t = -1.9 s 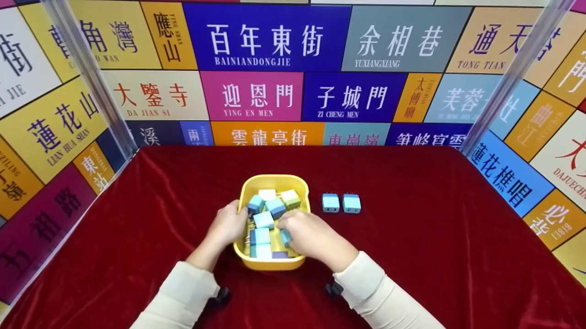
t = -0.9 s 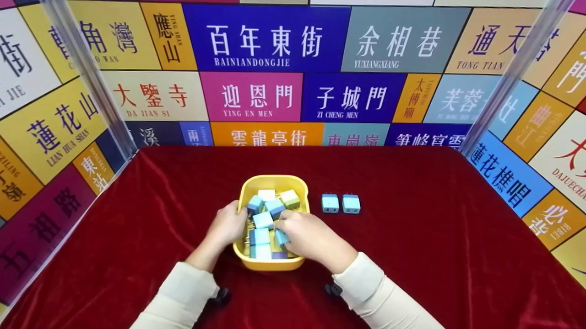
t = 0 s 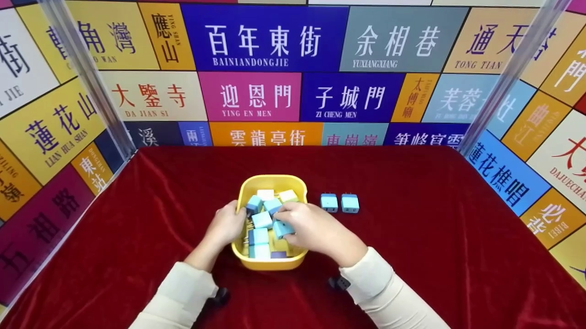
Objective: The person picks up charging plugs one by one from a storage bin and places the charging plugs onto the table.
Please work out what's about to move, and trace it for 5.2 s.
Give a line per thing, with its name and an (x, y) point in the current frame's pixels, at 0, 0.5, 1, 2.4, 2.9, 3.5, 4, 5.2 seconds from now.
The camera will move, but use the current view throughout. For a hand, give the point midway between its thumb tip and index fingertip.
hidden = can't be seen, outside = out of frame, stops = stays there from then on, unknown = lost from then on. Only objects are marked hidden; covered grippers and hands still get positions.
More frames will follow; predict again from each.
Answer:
light blue charging plug: (283, 228) (297, 217) (319, 201) (360, 186) (365, 189) (370, 192) (373, 197) (370, 203)
right hand: (286, 223) (297, 212) (319, 195) (362, 180) (367, 182) (373, 185) (375, 192) (373, 198)

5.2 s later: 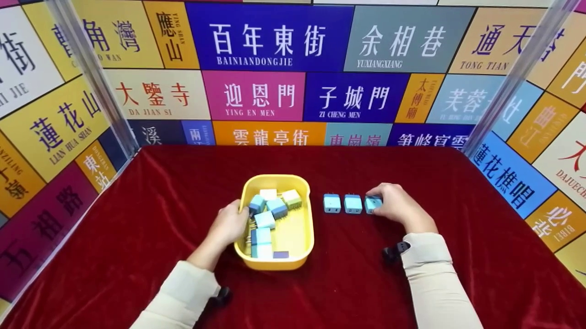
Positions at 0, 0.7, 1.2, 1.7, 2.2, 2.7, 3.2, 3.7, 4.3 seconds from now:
right hand: (376, 198) (375, 200) (375, 199) (374, 199) (376, 195) (362, 184) (335, 189) (311, 204) (287, 242)

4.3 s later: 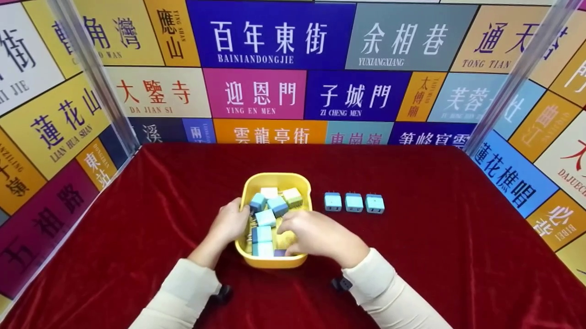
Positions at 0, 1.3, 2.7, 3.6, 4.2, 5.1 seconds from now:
dark purple charging plug: (280, 253) (284, 241) (286, 238) (281, 240) (283, 238) (286, 227)
right hand: (288, 241) (289, 235) (292, 236) (286, 235) (287, 236) (289, 225)

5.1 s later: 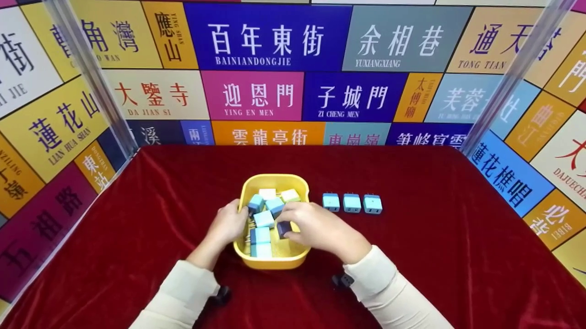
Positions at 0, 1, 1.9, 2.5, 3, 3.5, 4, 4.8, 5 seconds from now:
dark purple charging plug: (285, 228) (331, 199) (375, 192) (392, 196) (393, 202) stops
right hand: (287, 226) (333, 196) (378, 188) (395, 192) (395, 198) stops

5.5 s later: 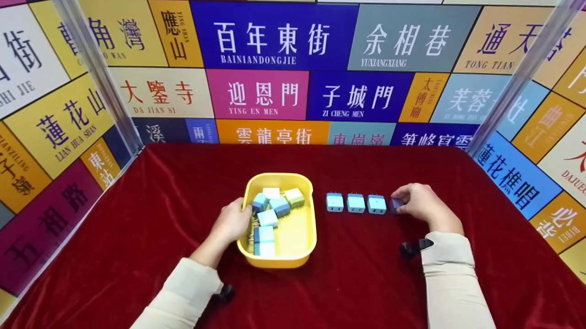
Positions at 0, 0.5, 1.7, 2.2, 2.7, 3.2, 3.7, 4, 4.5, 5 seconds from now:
mint green charging plug: (265, 249) (265, 249) (265, 249) (265, 249) (265, 249) (265, 249) (266, 250) (275, 247) (286, 243) (289, 241)
right hand: (400, 201) (401, 196) (362, 183) (333, 193) (301, 216) (280, 244) (277, 245) (286, 243) (291, 242) (297, 237)

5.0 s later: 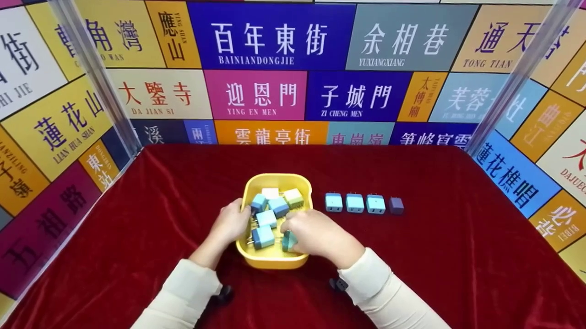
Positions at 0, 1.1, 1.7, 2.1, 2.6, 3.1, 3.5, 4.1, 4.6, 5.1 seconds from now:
mint green charging plug: (288, 241) (287, 240) (287, 238) (288, 235) (294, 223) (308, 211) (329, 196) (361, 186) (380, 185) (397, 188)
right hand: (296, 237) (293, 239) (296, 234) (293, 231) (293, 219) (307, 207) (329, 192) (360, 181) (382, 180) (399, 182)

